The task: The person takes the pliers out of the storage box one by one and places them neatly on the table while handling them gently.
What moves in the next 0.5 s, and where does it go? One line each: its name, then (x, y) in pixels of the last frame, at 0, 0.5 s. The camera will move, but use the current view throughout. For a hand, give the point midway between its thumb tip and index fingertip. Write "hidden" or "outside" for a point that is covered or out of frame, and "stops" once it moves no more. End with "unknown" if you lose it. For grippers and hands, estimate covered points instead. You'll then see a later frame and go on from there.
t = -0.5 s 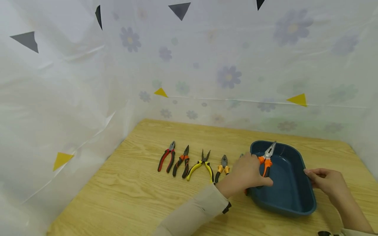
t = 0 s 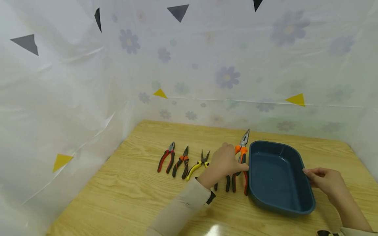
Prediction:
orange and black long-nose pliers: (242, 149) (214, 142)
left hand: (244, 164) (217, 154)

